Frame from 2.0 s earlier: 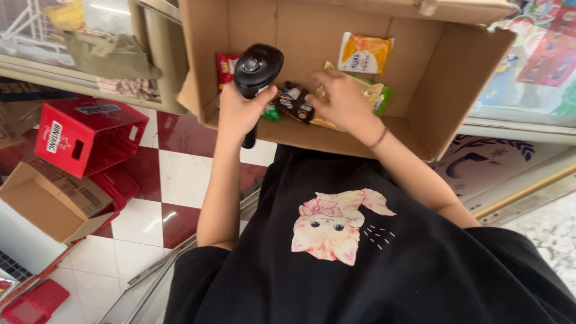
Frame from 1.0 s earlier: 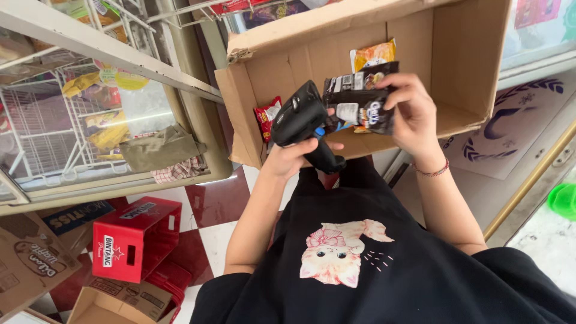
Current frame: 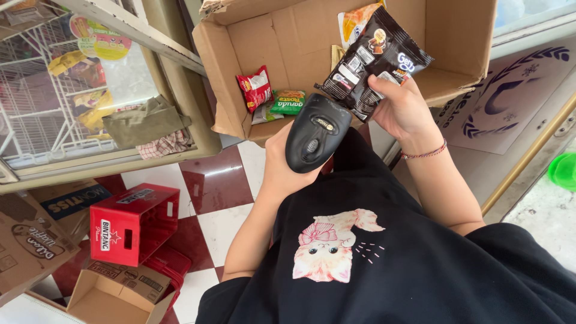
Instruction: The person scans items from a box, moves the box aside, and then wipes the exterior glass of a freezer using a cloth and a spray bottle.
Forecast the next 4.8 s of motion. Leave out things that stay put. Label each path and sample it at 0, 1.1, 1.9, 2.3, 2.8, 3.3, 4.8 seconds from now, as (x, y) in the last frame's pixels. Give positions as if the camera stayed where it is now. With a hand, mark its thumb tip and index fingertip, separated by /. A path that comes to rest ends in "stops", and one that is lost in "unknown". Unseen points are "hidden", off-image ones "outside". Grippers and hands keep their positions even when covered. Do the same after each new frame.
black handheld barcode scanner: (317, 133) (315, 128) (185, 51) outside outside outside (262, 80)
dark brown and orange Gery snack bag: (373, 63) (291, 61) outside outside outside outside hidden
green Garuda Rosta bag: (288, 103) (288, 103) (288, 103) (288, 103) (288, 103) (288, 103) (302, 58)
left hand: (326, 151)/(316, 124) (317, 152)/(317, 109) (228, 66)/(177, 3) outside outside outside (280, 92)/(267, 73)
right hand: (374, 76)/(367, 55) (328, 79)/(306, 51) outside unknown

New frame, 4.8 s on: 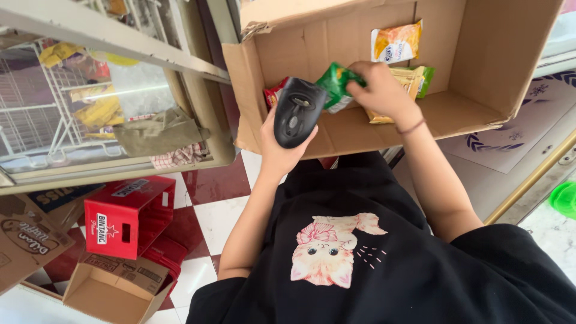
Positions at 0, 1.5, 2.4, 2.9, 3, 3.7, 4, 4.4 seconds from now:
black handheld barcode scanner: (298, 112) outside outside outside outside outside outside (383, 57)
green Garuda Rosta bag: (337, 86) outside outside hidden hidden hidden hidden hidden
left hand: (317, 126)/(304, 104) (571, 121)/outside outside outside outside outside outside (397, 76)/(390, 73)
right hand: (352, 85)/(351, 75) outside/(538, 5) (552, 48)/(565, 21) unknown

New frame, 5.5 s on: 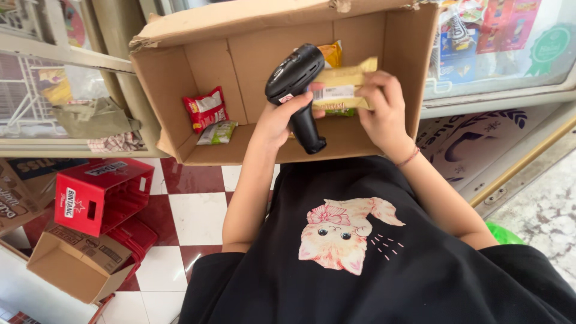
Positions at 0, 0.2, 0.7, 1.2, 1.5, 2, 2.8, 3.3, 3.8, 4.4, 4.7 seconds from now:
black handheld barcode scanner: (295, 79) (298, 77) (326, 109) (310, 107) (307, 99) (333, 123) (244, 39) outside outside outside outside
gold Twister wafer pack: (344, 87) (354, 81) (397, 63) (373, 91) (369, 109) (405, 80) outside outside outside outside outside
left hand: (309, 94)/(311, 75) (314, 98)/(314, 72) (336, 131)/(330, 114) (327, 136)/(330, 105) (328, 129)/(326, 104) (349, 156)/(337, 89) (272, 65)/(228, 6) (256, 5)/outside (248, 6)/outside (246, 9)/outside outside
right hand: (362, 105)/(358, 96) (402, 76)/(404, 51) (405, 81)/(410, 59) (382, 104)/(391, 93) (368, 127)/(376, 116) (381, 106)/(383, 88) outside outside outside outside outside

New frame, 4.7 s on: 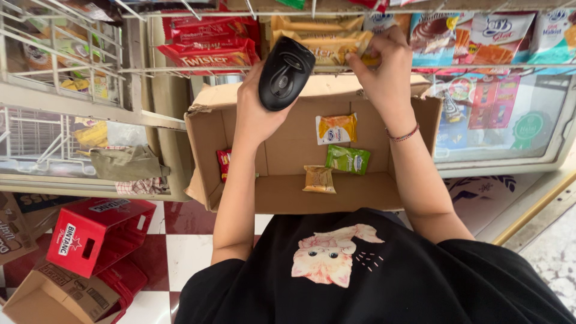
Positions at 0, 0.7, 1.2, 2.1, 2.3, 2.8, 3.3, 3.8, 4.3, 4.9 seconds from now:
black handheld barcode scanner: (285, 74) (325, 135) (327, 136) (347, 147) (349, 161) (356, 170) (373, 171) (366, 140) (349, 91) (346, 87)
yellow and white Gery Malkist packet: (336, 129) (344, 126) (325, 117) (390, 134) (408, 129) (408, 128) (385, 124) (411, 102) (412, 37) (389, 51)
left hand: (297, 91)/(283, 60) (328, 148)/(320, 136) (335, 157)/(330, 148) (355, 169)/(341, 136) (360, 180)/(350, 166) (365, 187)/(357, 171) (381, 195)/(370, 149) (379, 165)/(368, 118) (367, 111)/(347, 74) (363, 107)/(354, 84)
right hand: (352, 55)/(364, 49) (345, 138)/(354, 110) (343, 139)/(350, 128) (388, 142)/(382, 132) (410, 139)/(402, 127) (413, 137)/(404, 127) (393, 155)/(385, 138) (405, 126)/(416, 111) (417, 54)/(430, 45) (403, 52)/(432, 23)

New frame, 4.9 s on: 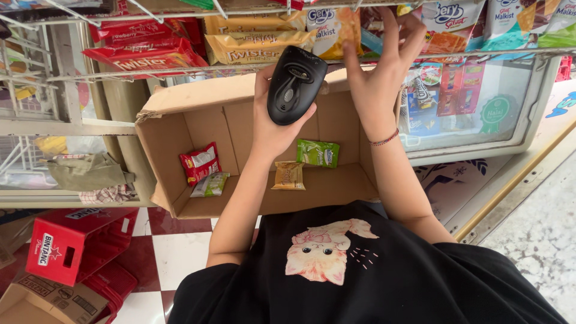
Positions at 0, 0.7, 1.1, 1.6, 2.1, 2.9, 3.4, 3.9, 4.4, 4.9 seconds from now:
black handheld barcode scanner: (294, 86) (280, 104) (286, 108) (293, 105) (293, 127) (297, 139) (328, 142) (336, 162) (313, 180) (313, 197)
light green snack packet: (318, 153) (318, 153) (318, 153) (318, 153) (322, 154) (329, 146) (389, 147) (406, 141) (380, 159) (352, 160)
blue and brown sandwich biscuit packet: (378, 31) (385, 47) (386, 43) (387, 38) hidden hidden hidden hidden hidden hidden
left hand: (314, 106)/(302, 81) (300, 123)/(282, 95) (304, 127)/(291, 107) (309, 125)/(297, 102) (303, 144)/(294, 131) (307, 158)/(299, 143) (337, 171)/(341, 145) (343, 182)/(339, 160) (312, 198)/(312, 179) (308, 222)/(328, 184)
right hand: (350, 46)/(376, 14) (404, 44)/(401, 41) unknown

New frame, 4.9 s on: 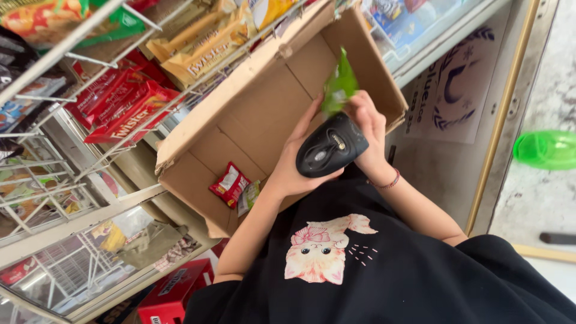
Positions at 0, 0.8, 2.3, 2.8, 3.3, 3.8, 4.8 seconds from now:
black handheld barcode scanner: (330, 146) (348, 49) (208, 190) (209, 189) (227, 189) (264, 178) (302, 135)
light green snack packet: (339, 86) outside hidden hidden hidden hidden outside
red Garuda Rosta bag: (229, 184) (229, 184) (229, 184) (239, 161) (251, 132) (275, 109) (313, 79)
left hand: (340, 169)/(336, 126) (375, 65)/(357, 56) (228, 183)/(223, 185) (229, 190)/(221, 190) (244, 196)/(233, 190) (276, 193)/(260, 177) (333, 152)/(315, 124)
right hand: (352, 109)/(342, 98) outside (246, 160)/(233, 151) (239, 183)/(223, 179) (253, 134)/(246, 125) (282, 104)/(272, 99) (332, 102)/(324, 60)

